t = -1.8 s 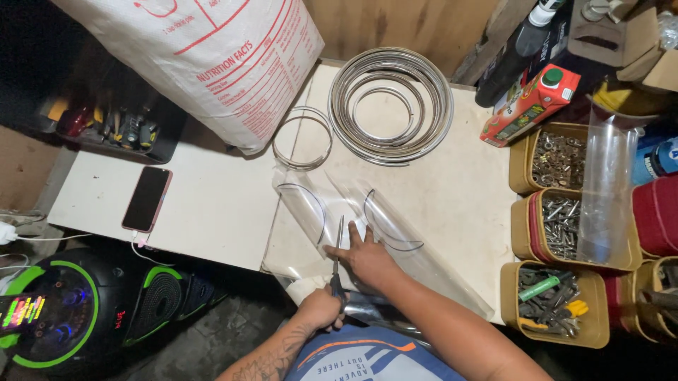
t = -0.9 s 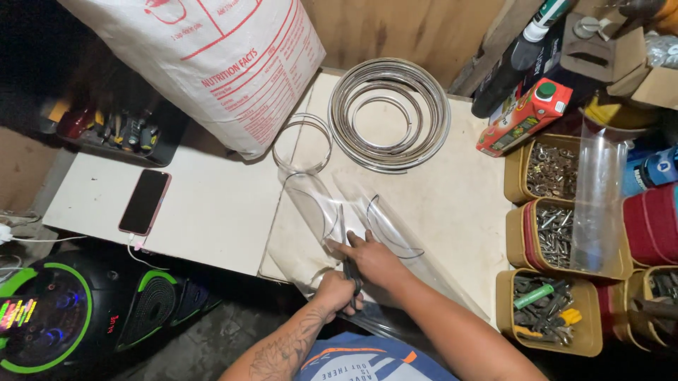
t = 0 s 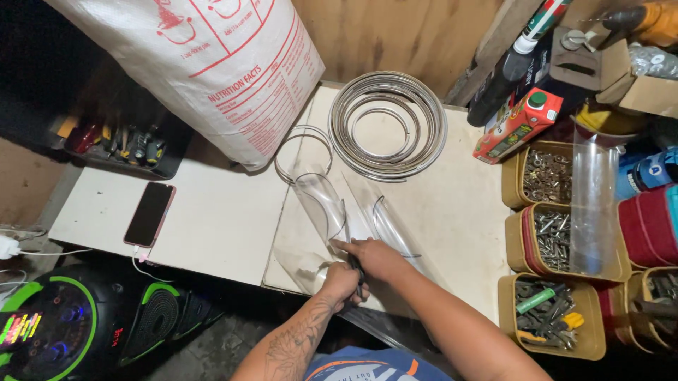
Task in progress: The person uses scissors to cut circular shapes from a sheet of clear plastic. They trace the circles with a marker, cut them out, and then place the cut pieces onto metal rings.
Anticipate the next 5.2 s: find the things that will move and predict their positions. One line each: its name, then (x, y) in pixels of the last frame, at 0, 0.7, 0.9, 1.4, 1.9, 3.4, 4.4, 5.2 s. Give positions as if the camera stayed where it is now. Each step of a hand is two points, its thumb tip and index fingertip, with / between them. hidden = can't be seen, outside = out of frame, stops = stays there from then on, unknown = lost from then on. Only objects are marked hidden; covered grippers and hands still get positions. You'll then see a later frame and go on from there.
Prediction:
black-handled scissors: (354, 265) (330, 256) (326, 258) (304, 214) (293, 184) (315, 221) (228, 226) (220, 218)
large clear plastic sheet: (381, 259) (385, 267) (391, 275) (383, 282) (406, 312) (374, 276) (324, 259) (326, 265)
left hand: (361, 274)/(364, 280) (338, 281)/(324, 280) (319, 281)/(311, 277) (278, 234)/(282, 205) (278, 189)/(277, 183) (315, 249)/(308, 234) (237, 254)/(226, 242) (224, 248)/(208, 238)
right hand: (357, 254)/(333, 244) (403, 257)/(399, 236) (441, 269)/(459, 233) (466, 303)/(493, 272) (510, 368)/(512, 331) (437, 313)/(464, 298) (388, 287)/(400, 269) (401, 307)/(416, 283)

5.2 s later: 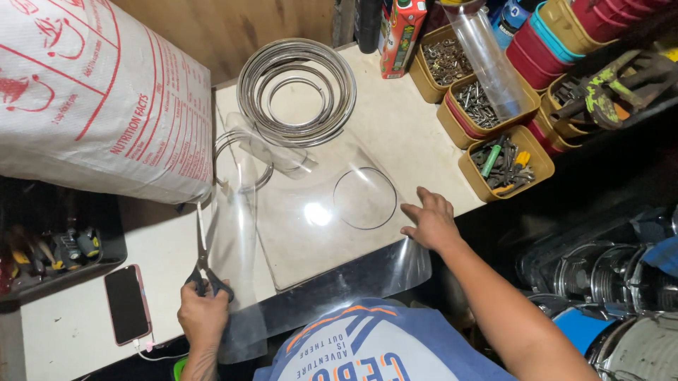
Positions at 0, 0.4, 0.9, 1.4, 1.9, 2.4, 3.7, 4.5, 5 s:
black-handled scissors: (202, 261) (211, 263) (239, 253) (176, 276) (198, 275) (205, 279) (236, 282) (310, 284) (354, 299)
large clear plastic sheet: (323, 241) (324, 246) (317, 242) (319, 240) (337, 238) (348, 233) (337, 238) (375, 202) (368, 199)
left hand: (225, 284)/(203, 286) (219, 292)/(197, 286) (240, 279)/(220, 276) (199, 291)/(185, 295) (225, 286)/(203, 298) (234, 287)/(210, 303) (230, 313)/(215, 301) (322, 305)/(303, 297) (358, 325)/(342, 313)
right hand: (403, 233)/(403, 207) (404, 240)/(405, 205) (404, 232)/(409, 202) (422, 216)/(415, 192) (440, 194)/(430, 173) (444, 195)/(435, 172) (413, 230)/(409, 206) (375, 186)/(397, 151) (378, 187)/(374, 157)

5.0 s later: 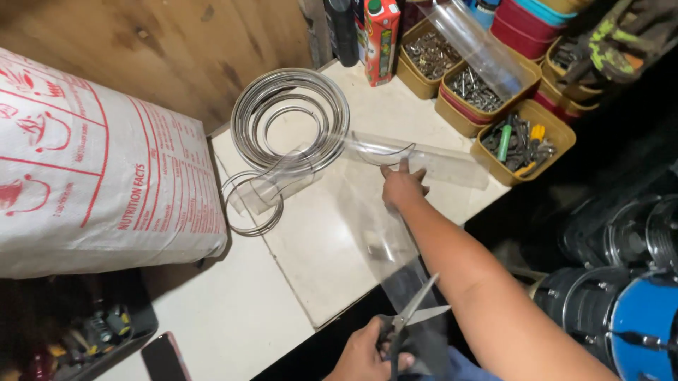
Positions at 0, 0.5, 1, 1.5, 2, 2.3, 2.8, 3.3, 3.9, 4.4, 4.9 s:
black-handled scissors: (398, 323) (278, 329) (283, 336) (308, 325) (328, 317) (323, 310) (320, 308) (328, 303) (343, 298) (357, 294) (365, 287)
large clear plastic sheet: (387, 212) (383, 248) (378, 246) (380, 248) (388, 247) (386, 247) (388, 245) (387, 244) (389, 237) stops
left hand: (410, 352)/(390, 341) (300, 356)/(286, 355) (299, 363)/(281, 362) (309, 361)/(290, 356) (332, 349)/(314, 346) (326, 343)/(309, 341) (319, 341)/(306, 341) (326, 337)/(314, 338) (347, 330)/(333, 337) (371, 321)/(354, 331) (375, 318)/(365, 328)
right hand: (395, 198)/(382, 167) (380, 267)/(360, 230) (391, 267)/(356, 223) (393, 248)/(348, 220) (392, 265)/(359, 224) (392, 265)/(358, 222) (391, 266)/(361, 215) (392, 268)/(361, 213) (396, 249)/(366, 208) (397, 246)/(362, 200) (397, 251)/(380, 208)

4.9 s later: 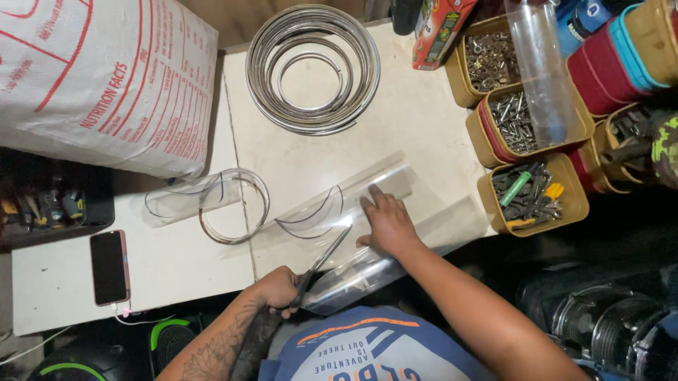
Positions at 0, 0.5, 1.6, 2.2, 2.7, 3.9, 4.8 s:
black-handled scissors: (315, 269) (312, 258) (316, 258) (345, 248) (355, 249) (357, 239) (370, 241)
large clear plastic sheet: (360, 233) (375, 242) (366, 230) (364, 227) (364, 217) stops
left hand: (311, 300)/(297, 306) (311, 290)/(297, 291) (302, 287)/(302, 288) (347, 281)/(341, 287) (373, 266)/(357, 289) (367, 264)/(361, 270) (387, 259)/(383, 270)
right hand: (361, 246)/(363, 199) (360, 279)/(361, 241) (378, 244)/(356, 177) (379, 237)/(364, 182) (386, 218)/(374, 158) (376, 244)/(386, 184) (371, 253)/(389, 199)

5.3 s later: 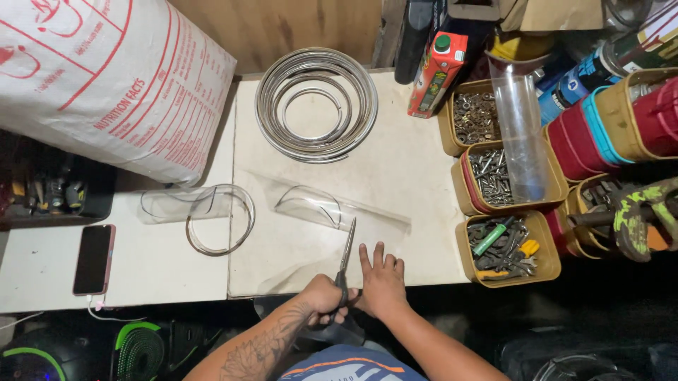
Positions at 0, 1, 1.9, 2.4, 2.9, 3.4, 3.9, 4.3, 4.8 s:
black-handled scissors: (342, 271) (349, 262) (358, 256) (357, 253) (357, 254) (357, 254) (357, 250) (356, 250) (333, 270)
left hand: (358, 291)/(347, 307) (370, 272)/(366, 289) (379, 262)/(377, 277) (378, 262)/(376, 277) (381, 266)/(375, 279) (378, 264)/(372, 278) (383, 259)/(378, 277) (378, 258)/(375, 275) (349, 291)/(337, 303)
right hand: (352, 292)/(362, 246) (374, 272)/(362, 259) (342, 310)/(347, 274) (344, 313)/(343, 280) (344, 315)/(345, 277) (344, 316)/(343, 281) (346, 319)/(351, 286) (347, 320)/(349, 290) (354, 266)/(350, 240)

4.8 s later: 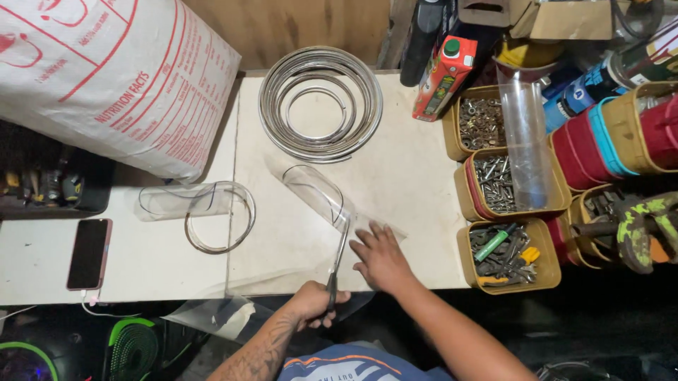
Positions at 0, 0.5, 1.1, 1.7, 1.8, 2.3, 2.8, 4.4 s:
black-handled scissors: (334, 272) (333, 272) (341, 275) (348, 282) (349, 280) (344, 292) (342, 295) (327, 260)
large clear plastic sheet: (328, 254) (333, 257) (327, 266) (331, 271) (331, 270) (332, 271) (329, 271) (284, 288)
left hand: (349, 294)/(337, 306) (344, 304)/(325, 304) (354, 300)/(345, 314) (359, 309)/(353, 324) (359, 308)/(354, 324) (358, 318)/(349, 334) (355, 322)/(346, 343) (334, 296)/(320, 301)
right hand: (355, 268)/(351, 242) (348, 278)/(353, 248) (351, 308)/(347, 268) (357, 312)/(354, 273) (359, 314)/(354, 274) (360, 319)/(354, 273) (364, 315)/(354, 273) (358, 273)/(366, 242)

